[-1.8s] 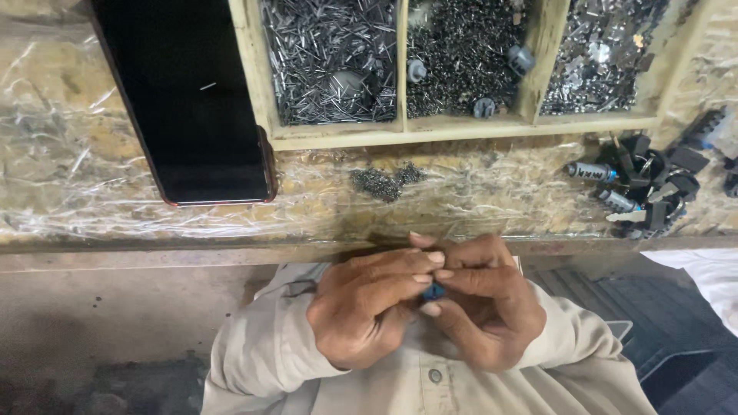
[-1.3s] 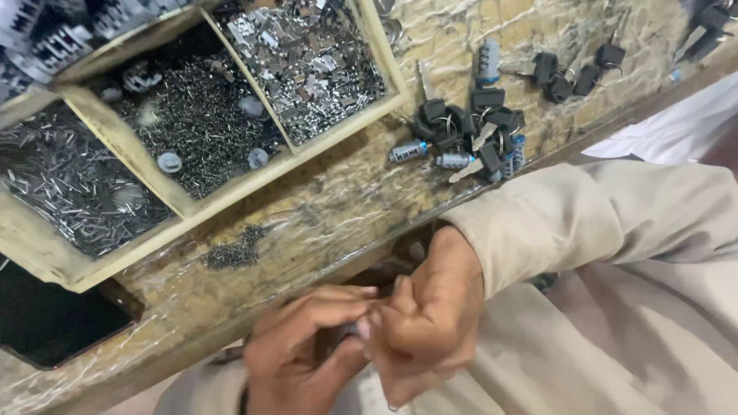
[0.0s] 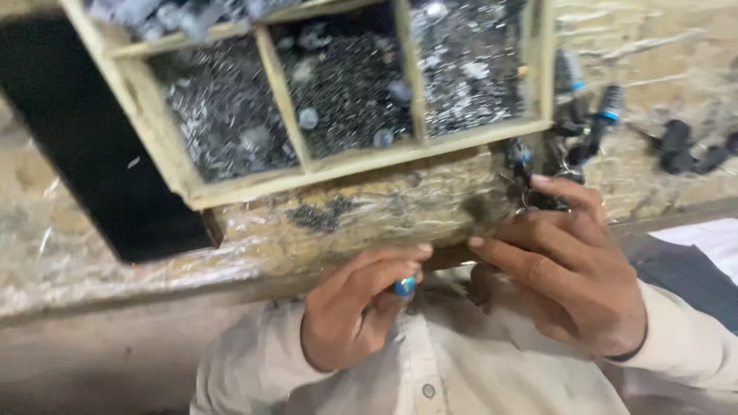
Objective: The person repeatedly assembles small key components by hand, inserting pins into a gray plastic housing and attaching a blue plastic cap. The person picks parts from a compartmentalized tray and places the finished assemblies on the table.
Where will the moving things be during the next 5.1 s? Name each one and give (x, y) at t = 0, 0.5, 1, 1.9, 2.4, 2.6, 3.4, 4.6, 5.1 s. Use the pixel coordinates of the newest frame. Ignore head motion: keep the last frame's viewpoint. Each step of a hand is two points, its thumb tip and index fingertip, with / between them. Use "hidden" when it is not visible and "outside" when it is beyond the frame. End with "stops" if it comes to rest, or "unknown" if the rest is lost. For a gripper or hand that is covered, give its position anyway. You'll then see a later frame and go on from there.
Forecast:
bunch of black keys with lock cylinders: (553, 167) (529, 186) (527, 187) (584, 150) (588, 135) (589, 130) stops
small metal shutter piece: hidden hidden hidden hidden hidden hidden (347, 338) (396, 311) (414, 309)
left hand: (407, 278)/(414, 260) (395, 279)/(398, 263) (394, 290)/(402, 263) (382, 283)/(349, 237) (399, 300)/(377, 257) (409, 357)/(407, 331) (333, 338)/(346, 330) (393, 316)/(387, 310) (404, 319)/(401, 314)
right hand: (494, 267)/(473, 230) (475, 294)/(459, 277) (459, 300)/(439, 279) (598, 128)/(585, 78) (545, 137)/(531, 119) (400, 364)/(425, 361) (451, 225)/(424, 197) (447, 313)/(428, 301) (441, 298)/(437, 295)

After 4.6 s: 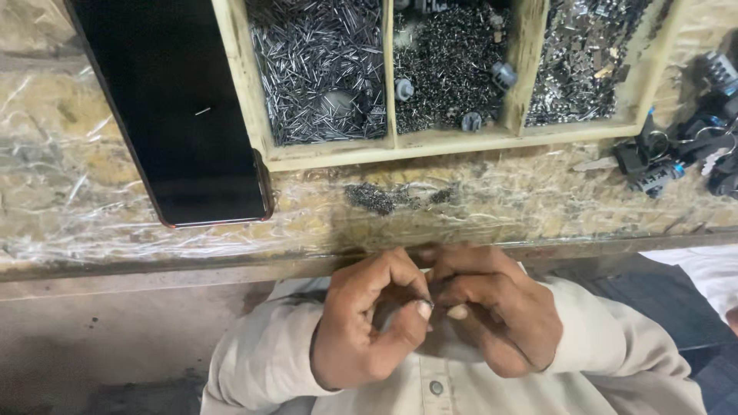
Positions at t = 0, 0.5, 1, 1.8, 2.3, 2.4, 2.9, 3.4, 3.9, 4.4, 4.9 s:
small metal shutter piece: (424, 302) (440, 301) (418, 277) (427, 278) (399, 279) (371, 274) (393, 268) (426, 287) (432, 294) stops
left hand: (420, 307)/(416, 300) (431, 311)/(427, 305) (408, 283)/(410, 269) (415, 273)/(415, 267) (392, 282)/(395, 271) (368, 273)/(372, 262) (389, 272)/(389, 263) (419, 288)/(415, 277) (425, 294)/(424, 283) (429, 298)/(427, 289) (418, 290)/(423, 282)
right hand: (473, 309)/(459, 295) (466, 293)/(464, 290) (386, 179)/(368, 133) (388, 149)/(369, 126) (447, 280)/(446, 260) (459, 248)/(465, 240) (430, 167)/(412, 149) (444, 279)/(456, 278) (456, 295)/(462, 279) (445, 298)/(462, 287) (463, 297)/(458, 285)

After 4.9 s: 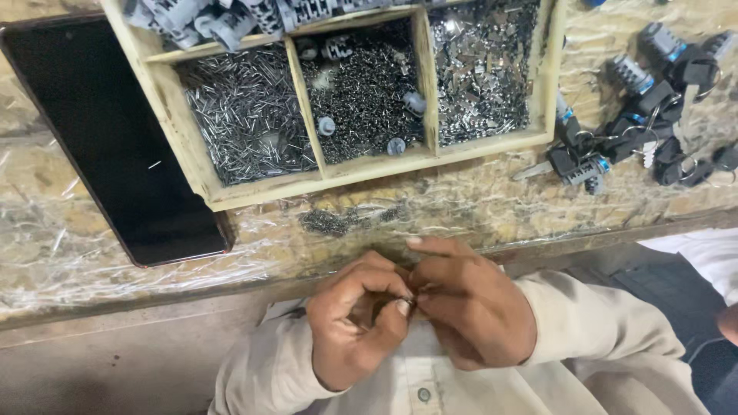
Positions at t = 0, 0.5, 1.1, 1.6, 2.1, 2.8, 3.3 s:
small metal shutter piece: (409, 302) (395, 299) (400, 324) (397, 321) hidden hidden hidden
gray plastic lock housing: hidden hidden (419, 294) (423, 315) (413, 321) (401, 330) (385, 288)
left hand: (396, 304)/(400, 295) (385, 297)/(390, 289) (390, 317)/(396, 313) (388, 325)/(387, 318) (409, 324)/(398, 316) (395, 332)/(393, 324) (376, 294)/(379, 293)
right hand: (438, 306)/(426, 296) (584, 86)/(586, 44) (446, 307)/(426, 273) (453, 303)/(432, 288) (453, 321)/(450, 307) (566, 71)/(577, 59) (453, 298)/(442, 268)

